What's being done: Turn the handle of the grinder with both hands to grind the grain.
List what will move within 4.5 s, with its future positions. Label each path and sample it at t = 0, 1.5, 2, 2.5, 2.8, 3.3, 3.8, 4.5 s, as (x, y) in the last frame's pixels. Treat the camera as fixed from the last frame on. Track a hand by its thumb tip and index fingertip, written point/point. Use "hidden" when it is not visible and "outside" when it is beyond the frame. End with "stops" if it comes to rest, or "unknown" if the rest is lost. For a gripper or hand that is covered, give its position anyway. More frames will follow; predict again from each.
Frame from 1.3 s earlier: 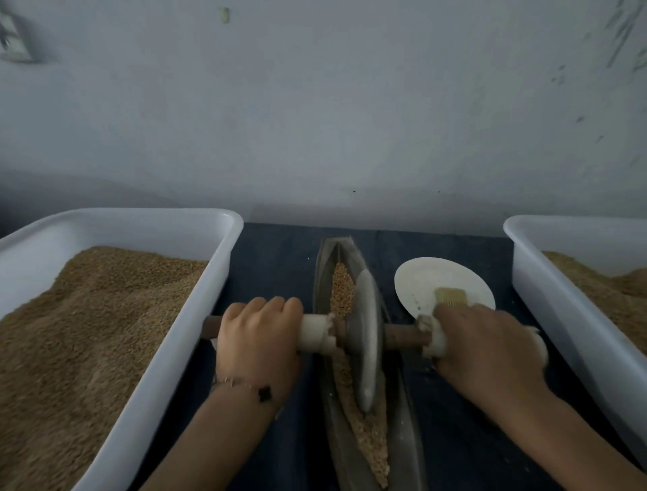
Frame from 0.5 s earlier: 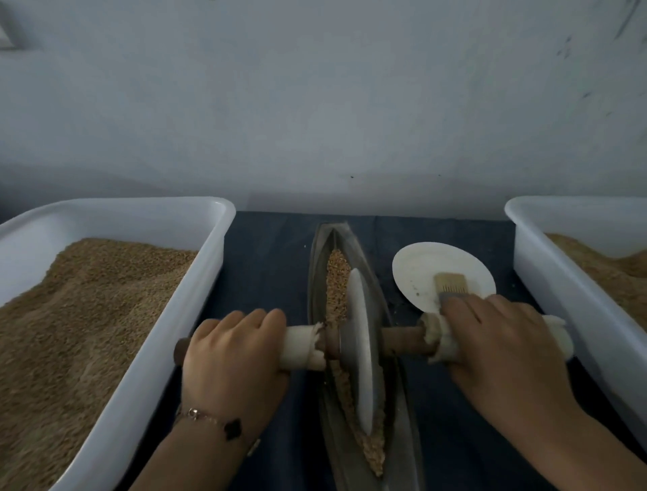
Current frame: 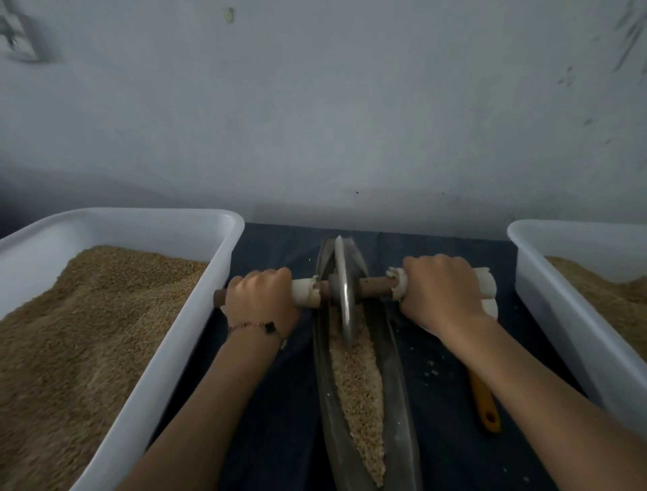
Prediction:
metal grinding wheel with two handles: (344, 290) (361, 342) (362, 322) (378, 382) (354, 328) (365, 345) (357, 308) (364, 350)
left hand: (298, 288)/(287, 285) (271, 357)/(277, 352) (301, 332)/(291, 315) (294, 384)/(286, 361) (292, 332)/(284, 327) (285, 346)/(281, 337) (293, 328)/(287, 316) (288, 350)/(277, 357)
right hand: (400, 284)/(409, 282) (446, 355)/(450, 341) (430, 338)/(428, 318) (493, 408)/(479, 373) (427, 324)/(431, 317) (451, 351)/(460, 352) (423, 324)/(424, 322) (433, 326)/(450, 346)

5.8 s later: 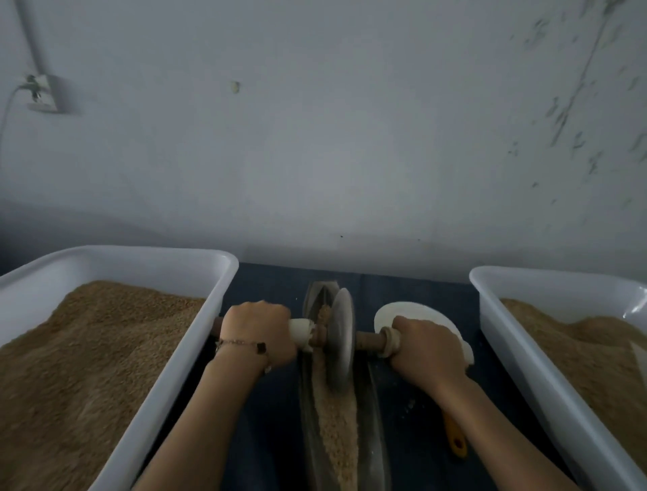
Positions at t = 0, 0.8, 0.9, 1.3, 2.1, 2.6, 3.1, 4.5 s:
metal grinding wheel with two handles: (342, 337) (323, 332) (329, 348) (345, 379) (333, 387) (326, 342) (340, 357) (348, 399)
left hand: (294, 335)/(285, 324) (275, 344)/(268, 340) (264, 371)/(264, 366) (275, 396)/(270, 380) (256, 402)/(251, 409) (274, 354)/(263, 352) (279, 363)/(272, 356) (256, 379)/(252, 395)
right hand: (388, 340)/(393, 344) (385, 323)/(388, 316) (397, 344)/(399, 337) (412, 387)/(420, 382) (407, 353)/(415, 368) (385, 332)/(393, 330) (398, 357)/(409, 357) (427, 377)/(435, 379)

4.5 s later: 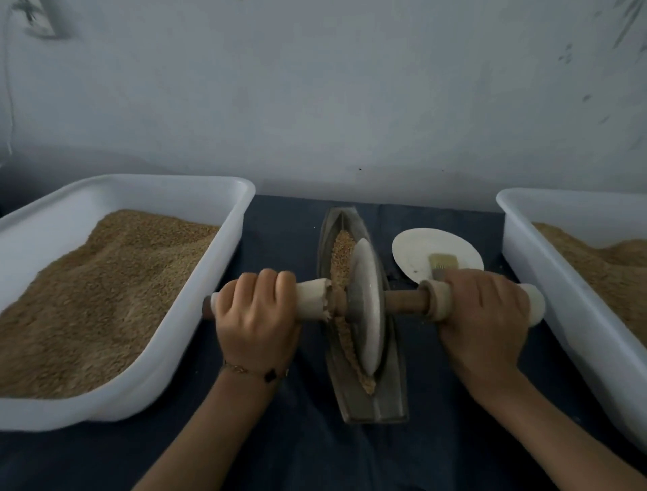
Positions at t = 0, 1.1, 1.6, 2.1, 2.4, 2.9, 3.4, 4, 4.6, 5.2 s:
metal grinding wheel with two handles: (365, 303) (356, 256) (355, 242) (360, 286) (352, 239) (362, 309) (341, 247) (363, 265) (364, 311) (361, 247)
left hand: (278, 286)/(275, 297) (303, 254)/(295, 248) (303, 251)/(295, 246) (288, 268)/(286, 279) (310, 254)/(292, 253) (274, 290)/(277, 299) (302, 258)/(295, 259) (307, 264)/(301, 252) (278, 313)/(282, 301) (318, 236)/(309, 228)
right hand: (443, 286)/(451, 285) (406, 261)/(416, 263) (405, 252)/(412, 253) (427, 277)/(435, 282) (412, 258)/(412, 254) (461, 299)/(451, 282) (396, 238)/(409, 240) (412, 274)/(423, 276) (440, 308)/(444, 278) (399, 256)/(412, 262)

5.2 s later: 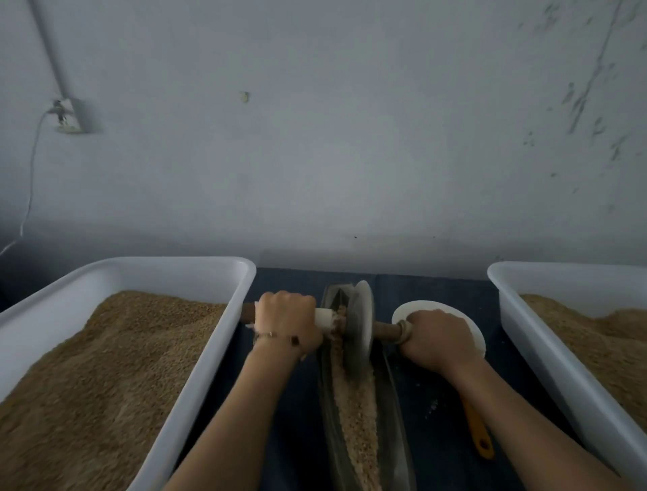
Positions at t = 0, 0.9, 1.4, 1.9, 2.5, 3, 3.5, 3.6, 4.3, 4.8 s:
metal grinding wheel with two handles: (360, 327) (362, 330) (359, 364) (365, 382) (348, 318) (355, 384) (356, 327) (357, 349) (351, 325) (377, 395)
left hand: (316, 318)/(307, 309) (316, 329)/(306, 316) (297, 376)/(298, 363) (291, 380)/(295, 379) (291, 335)/(295, 321) (284, 396)/(286, 395) (307, 336)/(301, 321) (305, 362)/(301, 342) (308, 327)/(301, 316) (310, 414)/(310, 365)
right hand: (398, 335)/(412, 341) (403, 340)/(413, 347) (413, 358)/(418, 358) (422, 381)/(428, 375) (413, 340)/(409, 333) (426, 358)/(425, 360) (407, 335)/(408, 336) (408, 351)/(414, 350) (398, 323)/(396, 325) (455, 428)/(443, 384)

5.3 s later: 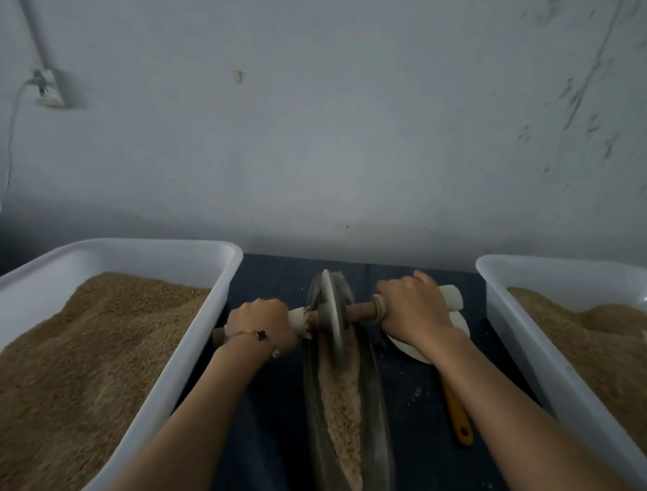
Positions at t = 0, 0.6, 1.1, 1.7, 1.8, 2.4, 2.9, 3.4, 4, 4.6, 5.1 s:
metal grinding wheel with two handles: (333, 317) (353, 350) (342, 336) (350, 322) (348, 322) (341, 360) (356, 355) (341, 329) (351, 397) (345, 346) (341, 336)
left hand: (295, 327)/(286, 326) (293, 362)/(287, 349) (297, 343)/(286, 334) (288, 348)/(287, 335) (284, 348)/(285, 336) (290, 370)/(280, 362) (302, 355)/(294, 343) (296, 322)/(290, 320) (268, 438)/(272, 411) (292, 339)/(289, 331) (295, 330)/(291, 326)
right hand: (381, 305)/(382, 304) (398, 347)/(405, 349) (392, 340)/(400, 337) (395, 343)/(398, 342) (396, 345)/(399, 345) (401, 351)/(407, 354) (409, 369)/(408, 357) (390, 322)/(392, 323) (423, 403)/(422, 381) (404, 366)/(401, 348) (393, 332)/(391, 326)

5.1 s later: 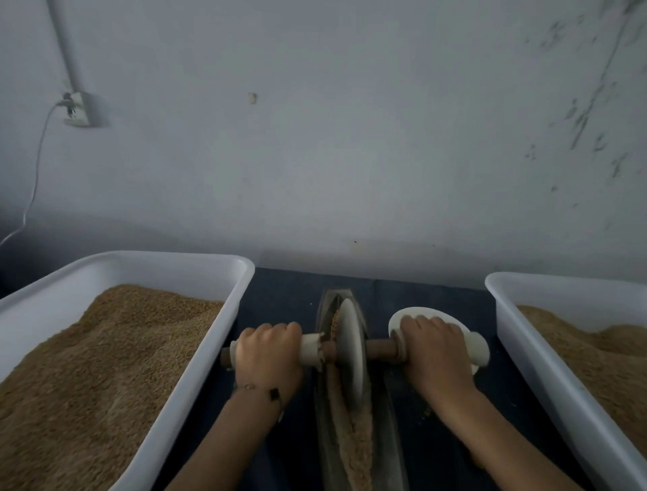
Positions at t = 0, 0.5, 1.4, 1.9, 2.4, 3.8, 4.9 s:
metal grinding wheel with two handles: (351, 350) (358, 396) (352, 380) (342, 335) (358, 417) (355, 333) (353, 395)
left hand: (305, 343)/(301, 339) (274, 398)/(281, 395) (280, 412)/(278, 395) (297, 337)/(291, 334) (273, 456)/(269, 434) (301, 323)/(299, 316) (280, 419)/(279, 406)
right hand: (402, 347)/(401, 341) (431, 415)/(430, 373) (403, 397)/(406, 365) (395, 335)/(395, 327) (442, 441)/(431, 398) (397, 329)/(400, 327) (429, 407)/(428, 383)

